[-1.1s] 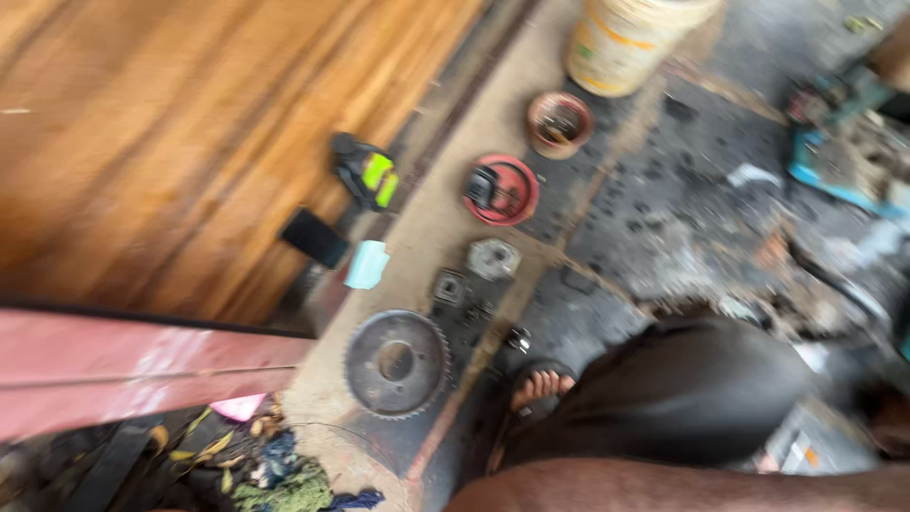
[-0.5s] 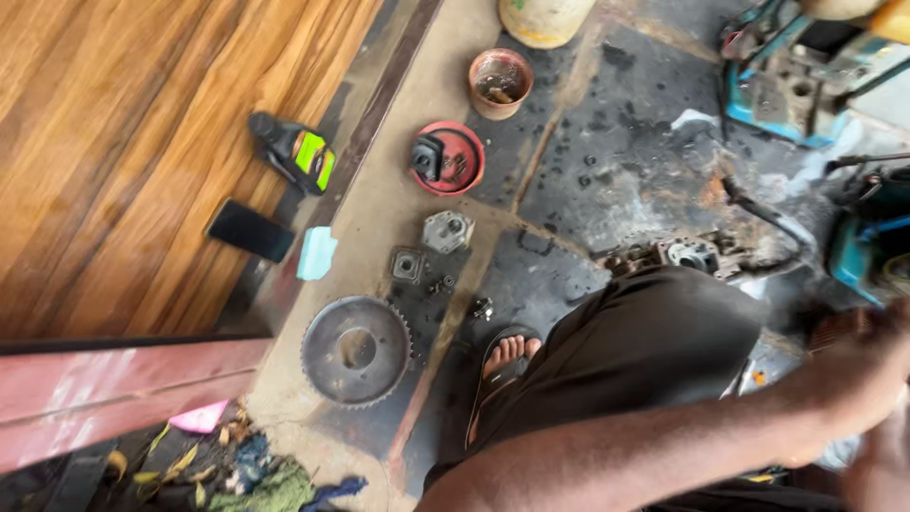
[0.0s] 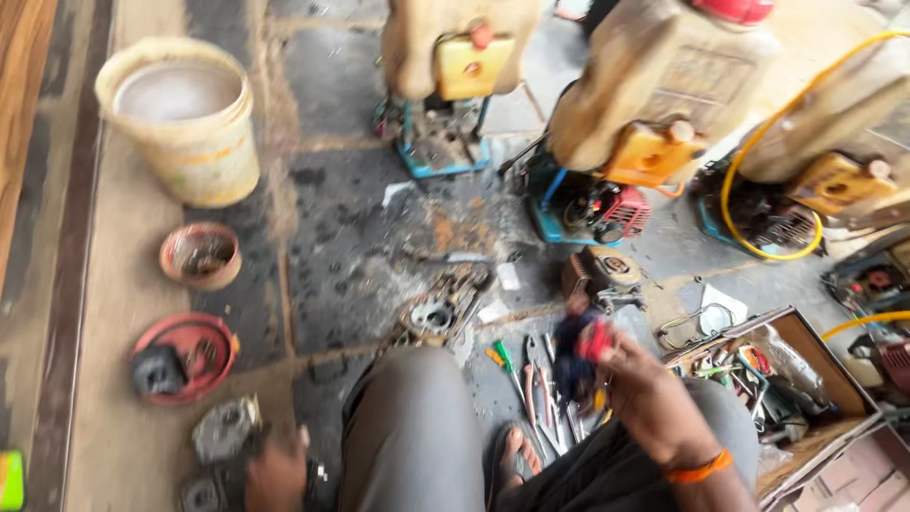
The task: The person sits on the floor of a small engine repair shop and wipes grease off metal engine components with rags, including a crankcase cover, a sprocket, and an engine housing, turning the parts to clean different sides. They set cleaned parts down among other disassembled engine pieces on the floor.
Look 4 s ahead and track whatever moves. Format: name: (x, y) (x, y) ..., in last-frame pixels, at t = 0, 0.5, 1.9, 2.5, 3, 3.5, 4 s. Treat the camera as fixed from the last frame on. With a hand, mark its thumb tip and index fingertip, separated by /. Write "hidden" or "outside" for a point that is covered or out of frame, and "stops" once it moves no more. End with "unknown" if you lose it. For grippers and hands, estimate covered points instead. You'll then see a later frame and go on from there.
red, navy and brown rag: (583, 358) (589, 383) (508, 311) (472, 323) (493, 331) (584, 313) (480, 344)
left hand: (314, 390)/(281, 401) (339, 373)/(329, 375) (483, 272)/(487, 288) (462, 286)/(486, 291) (473, 294)/(491, 310) (464, 302)/(509, 318) (447, 287)/(489, 316)
right hand: (618, 345)/(599, 325) (607, 367)/(594, 344) (513, 307)/(507, 293) (486, 356)/(486, 288) (495, 349)/(507, 318) (614, 287)/(579, 278) (484, 355)/(486, 336)

